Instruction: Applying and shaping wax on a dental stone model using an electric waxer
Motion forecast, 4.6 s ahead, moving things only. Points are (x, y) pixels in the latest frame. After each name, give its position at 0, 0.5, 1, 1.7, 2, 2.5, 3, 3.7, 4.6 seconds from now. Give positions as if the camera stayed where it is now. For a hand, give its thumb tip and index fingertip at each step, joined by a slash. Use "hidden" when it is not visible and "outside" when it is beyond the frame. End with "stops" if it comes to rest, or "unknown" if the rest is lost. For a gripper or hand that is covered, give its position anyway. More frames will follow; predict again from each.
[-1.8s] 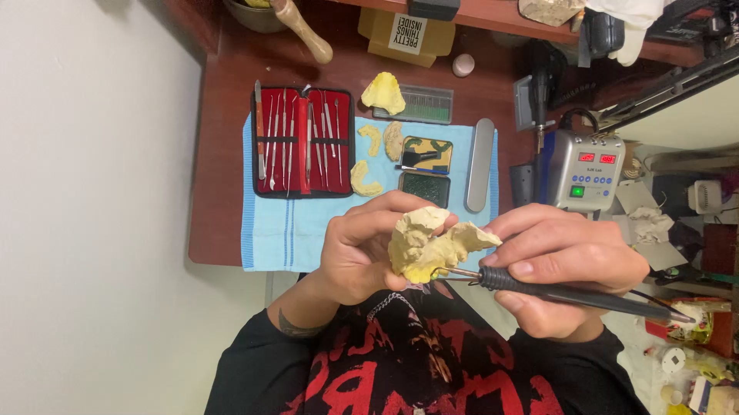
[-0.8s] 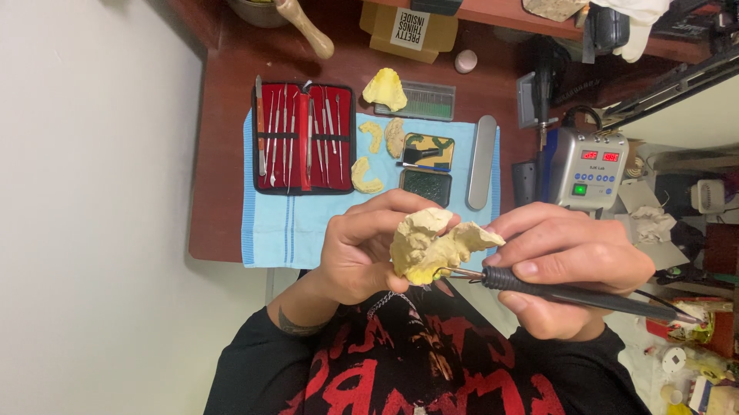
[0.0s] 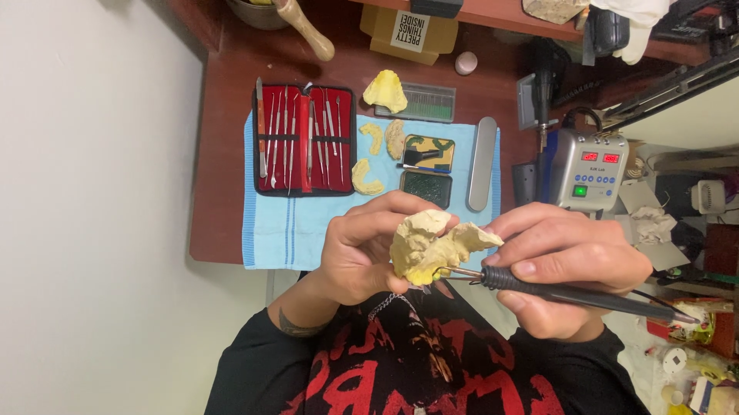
cream and yellow dental arch model: (436, 249) (437, 251) (437, 251) (431, 246) (409, 234) (385, 200) (398, 200) (407, 202) (395, 208)
black electric waxer pen: (568, 294) (569, 297) (569, 296) (585, 287) (526, 213) (470, 209) stops
left hand: (405, 286)/(427, 233) (403, 287)/(429, 233) (405, 287)/(428, 233) (407, 283)/(418, 228) (395, 276)/(404, 223) (377, 236)/(382, 186) (392, 236)/(396, 189) (400, 235)/(405, 190) (384, 244)/(381, 196)
right hand: (505, 292)/(521, 271) (509, 294)/(521, 272) (506, 293)/(520, 272) (538, 286)/(553, 264) (487, 202)/(502, 191) (444, 199)/(453, 193) stops

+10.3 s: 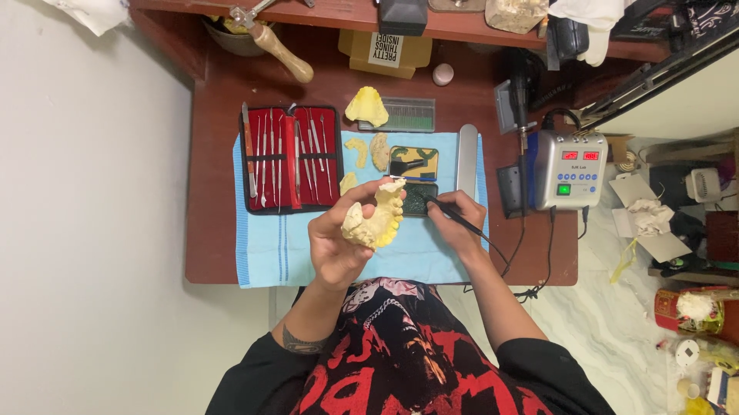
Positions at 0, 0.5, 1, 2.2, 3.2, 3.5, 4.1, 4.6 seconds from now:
cream and yellow dental arch model: (378, 221) (377, 220) (378, 220) (379, 221) (378, 220) (379, 220) (388, 236) (409, 265)
black electric waxer pen: (455, 214) (455, 214) (455, 215) (455, 216) (454, 215) (454, 215) (537, 251) (536, 319)
left hand: (371, 254)/(369, 214) (369, 252)/(366, 210) (366, 252)/(367, 208) (365, 250)/(372, 207) (364, 250)/(371, 207) (366, 251)/(372, 206) (353, 268)/(386, 217) (364, 293)/(400, 252)
right hand: (432, 203)/(438, 202) (431, 204)/(438, 203) (432, 203)/(438, 202) (432, 203)/(438, 205) (434, 203)/(438, 204) (432, 203)/(437, 205) (493, 237)/(516, 227) (487, 313)/(504, 295)

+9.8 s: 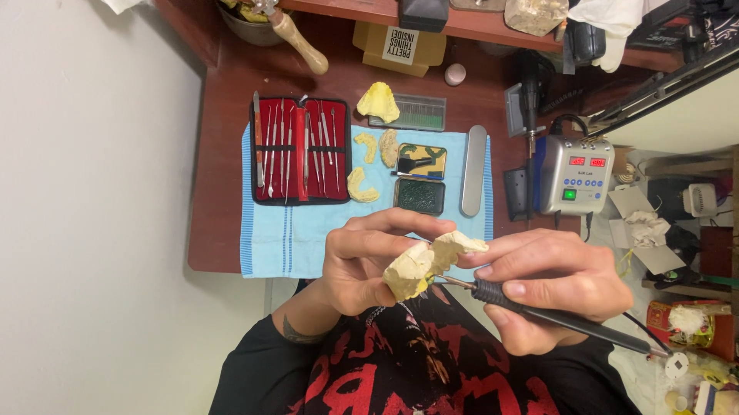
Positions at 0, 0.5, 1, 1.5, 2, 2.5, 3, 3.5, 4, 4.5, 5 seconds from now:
cream and yellow dental arch model: (430, 263) (432, 263) (431, 262) (432, 263) (433, 262) (432, 263) (432, 264) (414, 275) (387, 249) (382, 218) (386, 211)
black electric waxer pen: (548, 315) (549, 313) (550, 312) (549, 314) (551, 313) (551, 312) (551, 314) (571, 296) (514, 214) (466, 212) (465, 212)
left hand: (387, 290)/(418, 249) (389, 291)/(420, 250) (388, 293)/(419, 249) (388, 294)/(419, 250) (392, 291)/(425, 252) (391, 294)/(419, 251) (392, 293)/(422, 252) (382, 306)/(401, 266) (383, 291)/(372, 244) (394, 251)/(355, 176) (401, 244)/(360, 168)
right hand: (493, 307)/(512, 292) (494, 305)/(514, 291) (496, 304)/(512, 290) (495, 303)/(513, 290) (498, 302)/(515, 289) (497, 300)/(515, 289) (499, 302)/(515, 290) (529, 289)/(554, 271) (477, 195)/(493, 196) (444, 202)/(451, 199) (444, 202)/(450, 198)

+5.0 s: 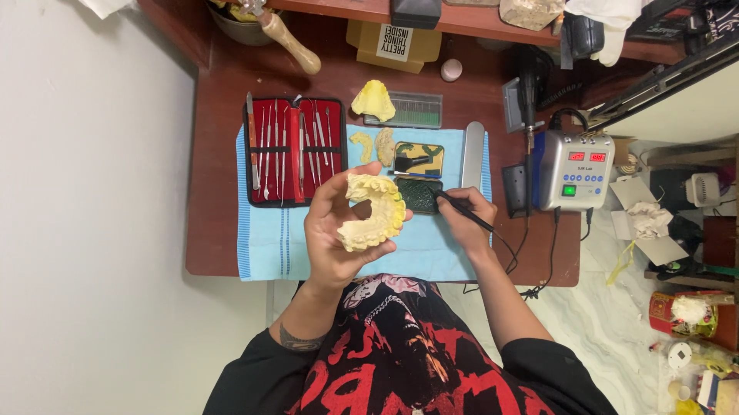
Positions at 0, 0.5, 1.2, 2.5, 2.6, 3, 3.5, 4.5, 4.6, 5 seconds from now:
cream and yellow dental arch model: (379, 214) (381, 210) (385, 214) (381, 226) (380, 225) (388, 231) stops
left hand: (395, 248)/(351, 172) (380, 248)/(361, 165) (394, 253)/(349, 172) (368, 217)/(358, 178) (366, 216)/(358, 177) (377, 222)/(367, 185) (376, 219)/(367, 177) stops

